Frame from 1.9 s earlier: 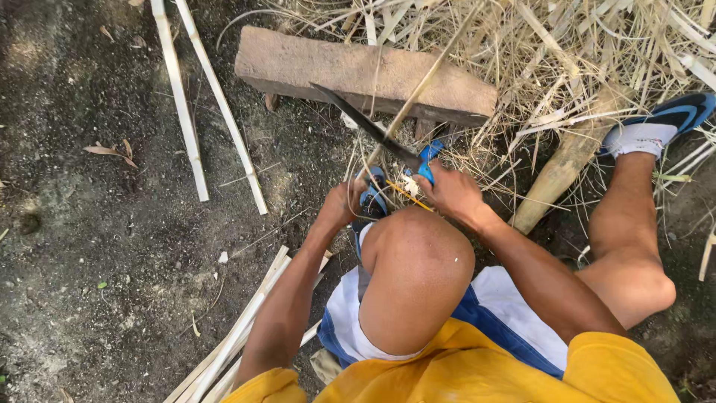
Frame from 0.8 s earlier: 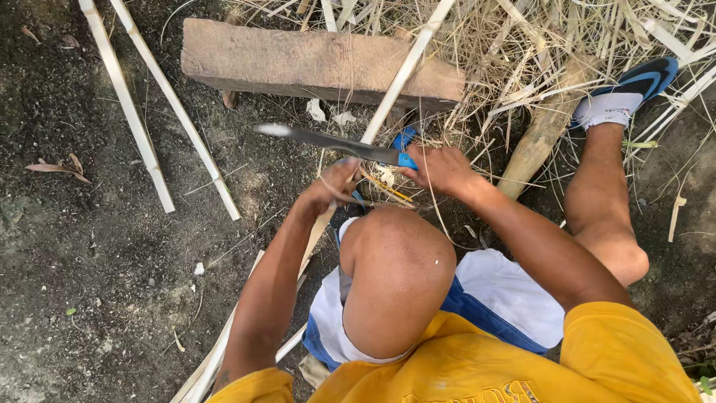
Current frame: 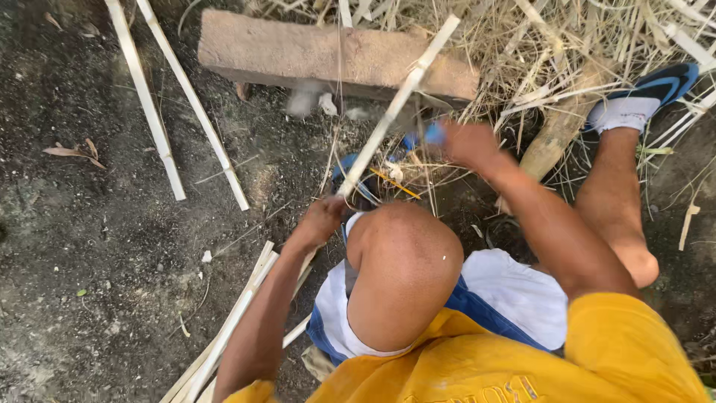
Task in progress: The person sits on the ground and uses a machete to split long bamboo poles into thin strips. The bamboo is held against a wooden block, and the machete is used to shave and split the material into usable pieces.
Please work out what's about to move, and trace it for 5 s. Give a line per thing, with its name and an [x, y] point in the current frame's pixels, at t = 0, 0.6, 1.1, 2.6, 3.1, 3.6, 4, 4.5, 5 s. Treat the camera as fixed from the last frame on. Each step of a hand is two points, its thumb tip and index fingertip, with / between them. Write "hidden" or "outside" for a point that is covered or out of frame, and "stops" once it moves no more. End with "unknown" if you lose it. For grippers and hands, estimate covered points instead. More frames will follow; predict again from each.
machete with blue handle: [375, 120] [362, 138] [419, 94] [355, 149] [350, 148] [447, 81] [446, 97] [480, 121] [446, 113]
long bamboo strip: [375, 140] [377, 135] [364, 150] [363, 142] [361, 142] [303, 195] [311, 191] [324, 159] [324, 159]
left hand: [343, 199]/[343, 221] [342, 197]/[341, 218] [325, 205]/[324, 227] [330, 197]/[321, 202] [325, 200]/[326, 211] [322, 196]/[323, 194] [331, 151]/[361, 171] [408, 115]/[407, 111] [391, 122]/[385, 121]
right hand: [427, 146]/[440, 132] [430, 164]/[444, 148] [467, 134]/[486, 134] [419, 173]/[432, 163] [411, 175]/[425, 165] [459, 137]/[469, 152] [458, 150]/[463, 166] [475, 159]/[470, 173] [457, 160]/[459, 175]

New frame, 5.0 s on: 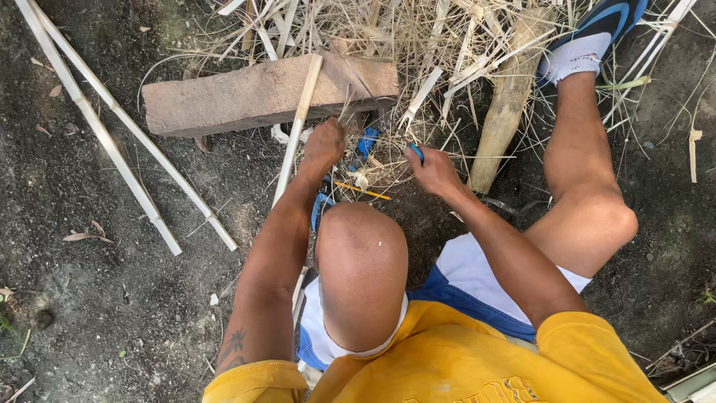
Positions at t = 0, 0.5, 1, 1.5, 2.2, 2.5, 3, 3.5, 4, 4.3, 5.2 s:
machete with blue handle: [383, 110] [399, 115] [364, 118] [326, 126] [284, 180] [254, 200] [193, 217] [191, 216] [246, 166] [290, 116] [306, 164]
long bamboo strip: [283, 179] [283, 179] [297, 134] [272, 200] [241, 398] outside outside outside outside outside hidden
long bamboo strip: [96, 125] [96, 125] [96, 125] [96, 125] [96, 125] [96, 125] [96, 125] [44, 210] [52, 177] [227, 108] [309, 130]
left hand: [339, 131]/[335, 131] [342, 64]/[379, 39] [311, 152]/[281, 128] [284, 194]/[275, 190] [316, 265]/[310, 267] [260, 251]/[259, 250] [197, 238]/[162, 251] [204, 236]/[189, 239] [178, 211]/[183, 221] [274, 194]/[274, 202] [322, 190]/[330, 199]
right hand: [405, 151]/[415, 165] [417, 155]/[422, 174] [392, 169]/[409, 169] [371, 167]/[380, 160] [327, 202]/[342, 190] [306, 212]/[320, 198] [248, 220]/[262, 206] [248, 225]/[266, 211] [294, 194]/[307, 178] [350, 164]/[352, 139] [376, 172]/[389, 156]

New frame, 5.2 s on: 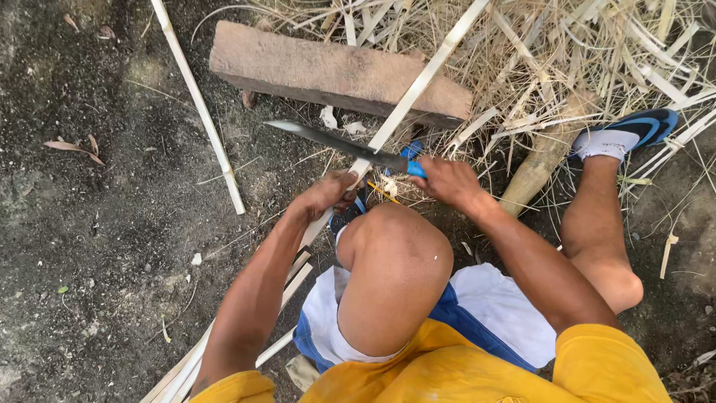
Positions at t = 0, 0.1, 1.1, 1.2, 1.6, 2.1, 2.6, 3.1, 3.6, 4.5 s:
machete with blue handle: [347, 147] [399, 106] [381, 116] [412, 88] [381, 107] [398, 94] [343, 131] [332, 137] [404, 82] [411, 79]
long bamboo strip: [403, 109] [395, 111] [401, 119] [402, 127] [400, 120] [392, 113] [378, 118] [348, 150] [372, 145] [375, 144]
left hand: [356, 176]/[360, 188] [340, 186]/[343, 199] [361, 168]/[363, 185] [355, 181]/[358, 196] [350, 186]/[353, 199] [358, 178]/[336, 176] [338, 185]/[318, 185] [342, 175]/[322, 174] [336, 197]/[327, 179] [339, 206]/[341, 206]
right hand: [411, 177]/[427, 167] [441, 148]/[458, 146] [432, 138]/[449, 141] [433, 134]/[449, 140] [412, 157]/[432, 154] [418, 141]/[438, 145] [387, 169]/[405, 159] [392, 172]/[410, 159] [432, 134]/[451, 135] [446, 125]/[468, 125]

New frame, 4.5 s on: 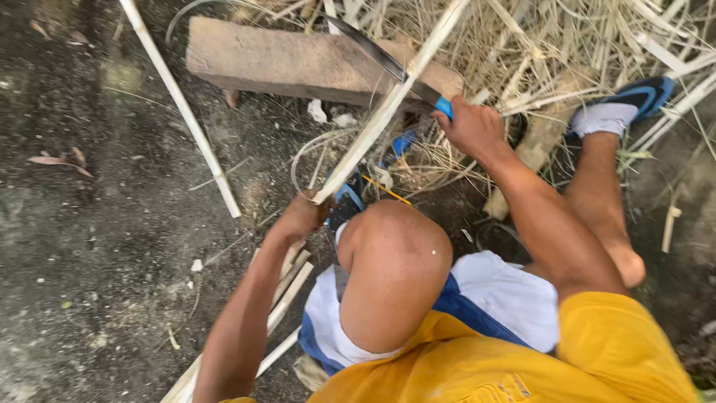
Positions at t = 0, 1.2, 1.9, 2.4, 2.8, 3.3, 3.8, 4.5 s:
machete with blue handle: [394, 69] [439, 63] [440, 59] [435, 69] [390, 77] [360, 110] [341, 166] [473, 97]
long bamboo strip: [364, 140] [376, 144] [351, 168] [368, 160] [359, 161] [360, 177] [344, 178] [380, 41]
left hand: [333, 206]/[335, 205] [367, 145]/[366, 142] [306, 207]/[320, 226] [368, 161]/[369, 177] [334, 198]/[335, 215] [349, 193]/[351, 210] [322, 203]/[325, 224] [408, 108]/[375, 54]
right hand: [433, 113]/[456, 112] [462, 112]/[479, 118] [464, 105]/[486, 106] [446, 114]/[464, 122] [426, 129]/[442, 134] [406, 157]/[425, 149] [415, 159]/[435, 148] [467, 135]/[467, 150]

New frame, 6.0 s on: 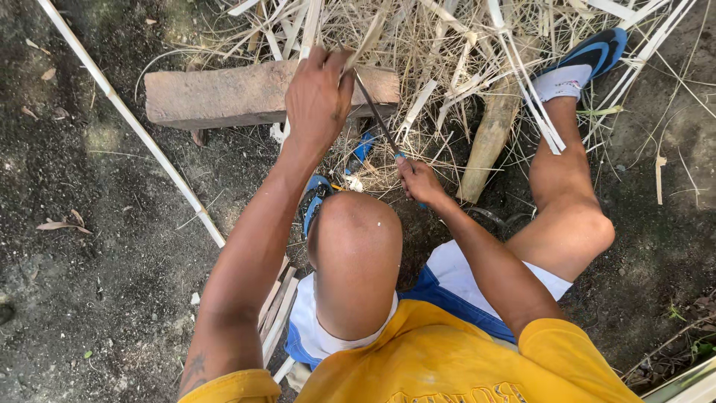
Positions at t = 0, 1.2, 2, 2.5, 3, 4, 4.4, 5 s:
machete with blue handle: [378, 118] [353, 107] [348, 92] [322, 139] [305, 171] [399, 69] [304, 161] [345, 130]
long bamboo strip: [307, 45] [298, 151] [321, 162] [321, 161] [317, 167] [308, 190] [311, 175] [308, 183]
left hand: [349, 72]/[347, 54] [292, 194]/[291, 198] [309, 213]/[307, 214] [302, 219]/[299, 217] [298, 213]/[295, 215] [293, 237]/[284, 229] [302, 210]/[297, 212] [290, 231]/[283, 227]
right hand: [400, 158]/[402, 179] [394, 163]/[405, 161] [376, 132]/[398, 128] [373, 155]/[396, 149] [363, 192]/[379, 186] [421, 105]/[441, 115] [358, 190]/[376, 179] [388, 149]/[396, 136]

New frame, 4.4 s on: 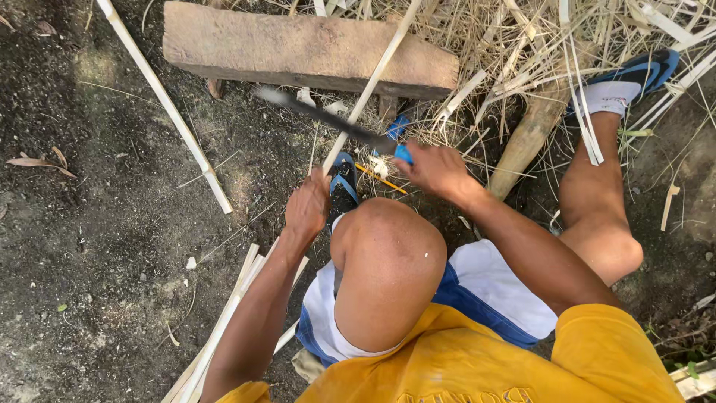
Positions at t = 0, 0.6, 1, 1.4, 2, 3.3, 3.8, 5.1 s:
machete with blue handle: [338, 123] [389, 97] [451, 36] [469, 35] [322, 136] [423, 41] [382, 52] [428, 80]
long bamboo strip: [341, 140] [335, 148] [326, 163] [326, 159] [351, 123] [273, 218] [268, 228] [280, 67]
left hand: [326, 177]/[319, 178] [308, 197]/[301, 191] [303, 200]/[296, 190] [302, 209]/[293, 198] [333, 154]/[333, 160] [319, 174]/[315, 161] [314, 158]/[328, 155] [297, 147]/[290, 154]
right hand: [392, 166]/[411, 157] [433, 127]/[443, 115] [472, 89]/[492, 94] [473, 93]/[494, 101] [392, 161]/[407, 150] [451, 102]/[467, 112] [423, 119]/[439, 120] [451, 150]/[469, 149]

